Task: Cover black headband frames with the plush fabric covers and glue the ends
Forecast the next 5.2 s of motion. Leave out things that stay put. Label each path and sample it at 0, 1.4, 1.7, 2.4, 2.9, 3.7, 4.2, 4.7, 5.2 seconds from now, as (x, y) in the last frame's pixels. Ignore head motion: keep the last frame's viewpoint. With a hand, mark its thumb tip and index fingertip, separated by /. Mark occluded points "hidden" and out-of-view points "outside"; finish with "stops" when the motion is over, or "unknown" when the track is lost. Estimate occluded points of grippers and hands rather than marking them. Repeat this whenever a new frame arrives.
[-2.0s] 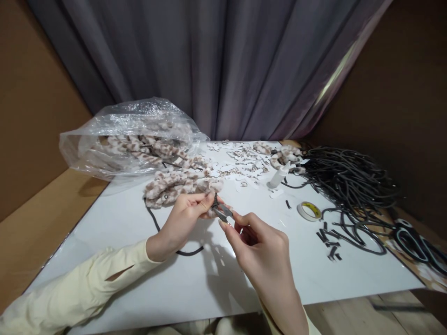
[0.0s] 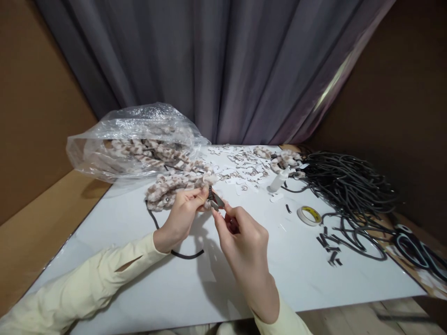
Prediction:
pink-handled thread snips: (221, 207) (221, 212) (223, 209) (229, 219) (228, 217) (231, 218) (233, 218) (236, 218) (232, 216)
spotted plush headband cover: (205, 184) (206, 190) (204, 187) (208, 190) stops
left hand: (217, 188)/(216, 204) (217, 190)/(220, 201) (215, 186)/(218, 195) (216, 189)/(219, 200) (219, 191)/(222, 200) (219, 191)/(226, 202) (222, 194)/(228, 202) (219, 193)/(224, 210) (221, 195)/(224, 212)
right hand: (222, 214)/(226, 228) (220, 216)/(216, 218) (222, 216)/(227, 228) (230, 224)/(232, 239) (228, 219)/(232, 237) (232, 222)/(235, 237) (236, 221)/(235, 232) (240, 225)/(244, 237) (233, 220)/(238, 235)

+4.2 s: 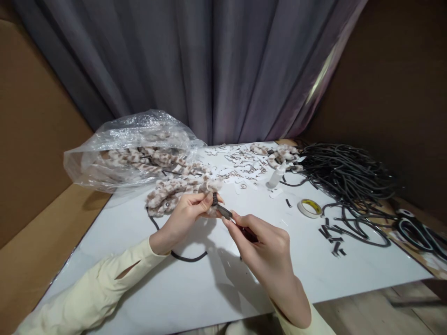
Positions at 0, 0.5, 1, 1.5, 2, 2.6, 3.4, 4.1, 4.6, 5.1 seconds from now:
pink-handled thread snips: (230, 218) (233, 218) (230, 216) (220, 210) (229, 214) (221, 213) (264, 223) (272, 227) stops
spotted plush headband cover: (210, 194) (206, 193) (207, 195) (203, 192) (207, 195) (205, 196) (214, 226) (208, 249) (216, 253) (230, 279)
left hand: (218, 195)/(225, 203) (215, 195)/(222, 211) (218, 196)/(222, 213) (213, 193)/(211, 211) (217, 195)/(222, 211) (215, 196)/(216, 209) (218, 194)/(228, 209) (229, 207)/(226, 244) (211, 196)/(204, 210) (224, 233)/(213, 244)
right hand: (233, 220)/(234, 231) (238, 224)/(243, 236) (231, 220)/(237, 234) (222, 217)/(229, 230) (231, 220)/(238, 234) (224, 217)/(226, 232) (261, 222)/(266, 229) (230, 237)/(221, 226) (231, 226)/(226, 225) (233, 223)/(230, 230)

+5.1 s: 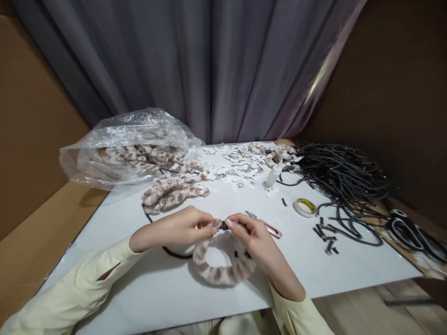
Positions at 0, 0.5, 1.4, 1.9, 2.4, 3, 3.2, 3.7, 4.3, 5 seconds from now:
spotted plush headband cover: (222, 274) (213, 274) (220, 291) (220, 291) (210, 284) (202, 287) (201, 287) (207, 251) (219, 240) (220, 238)
left hand: (217, 230)/(207, 240) (218, 231)/(206, 242) (221, 240)/(216, 255) (223, 241)/(210, 254) (219, 236)/(203, 245) (217, 241)/(205, 250) (218, 240)/(206, 250) (222, 232)/(217, 241) (217, 237)/(214, 246) (218, 236)/(215, 245)
right hand: (227, 220)/(224, 227) (224, 233)/(220, 230) (227, 235)/(225, 239) (226, 236)/(223, 241) (223, 240)/(219, 230) (228, 245)/(220, 245) (230, 246)/(219, 248) (227, 236)/(221, 224) (228, 241)/(221, 232) (231, 241)/(220, 237)

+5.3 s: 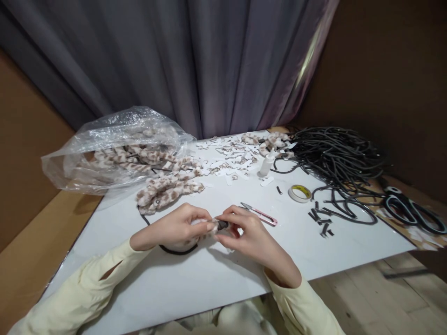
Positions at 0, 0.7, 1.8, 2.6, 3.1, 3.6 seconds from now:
spotted plush headband cover: (207, 234) (203, 253) (210, 255) (200, 223) (204, 233) (193, 229)
left hand: (216, 225)/(211, 235) (215, 215)/(202, 224) (219, 220)/(207, 229) (199, 202)/(193, 207) (211, 214)/(201, 227) (218, 245)/(175, 263)
right hand: (217, 236)/(213, 225) (223, 221)/(216, 219) (231, 226)/(227, 236) (224, 218)/(219, 205) (236, 214)/(229, 220) (215, 242)/(219, 254)

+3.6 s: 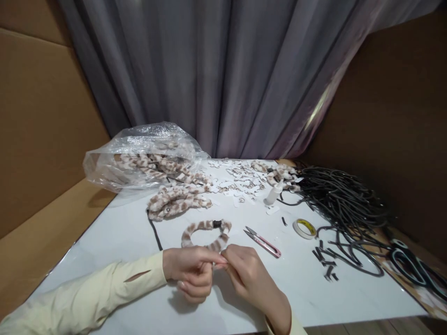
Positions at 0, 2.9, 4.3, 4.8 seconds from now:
black headband frame: (159, 243) (159, 243) (370, 153) (344, 128)
left hand: (228, 263)/(186, 272) (222, 297)/(219, 303) unknown
right hand: (224, 260)/(225, 273) (162, 229)/(157, 227) (357, 147)/(358, 141) (357, 130)/(347, 130)

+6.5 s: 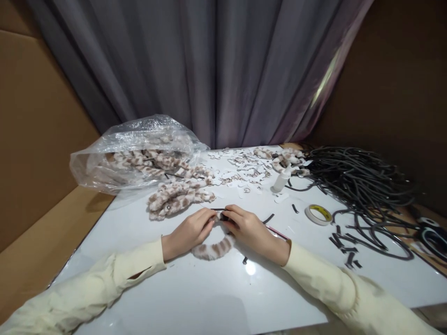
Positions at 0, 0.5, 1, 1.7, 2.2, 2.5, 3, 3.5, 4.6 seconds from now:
spotted plush headband cover: (212, 250) (213, 249) (212, 227) (201, 215) (198, 235) stops
black headband frame: (241, 212) (243, 212) (265, 228) (266, 213) (254, 223) (254, 222) (251, 227) stops
left hand: (213, 221)/(219, 218) (210, 222)/(217, 220) (205, 218)/(211, 218) (211, 217)/(214, 221) (216, 226)/(219, 227) stops
right hand: (226, 221)/(220, 218) (226, 219)/(220, 217) (240, 214)/(254, 223) (241, 202)/(237, 200) (229, 225)/(222, 228) (231, 225)/(221, 228) (235, 225)/(223, 231) (229, 225)/(220, 231) (232, 224)/(224, 232)

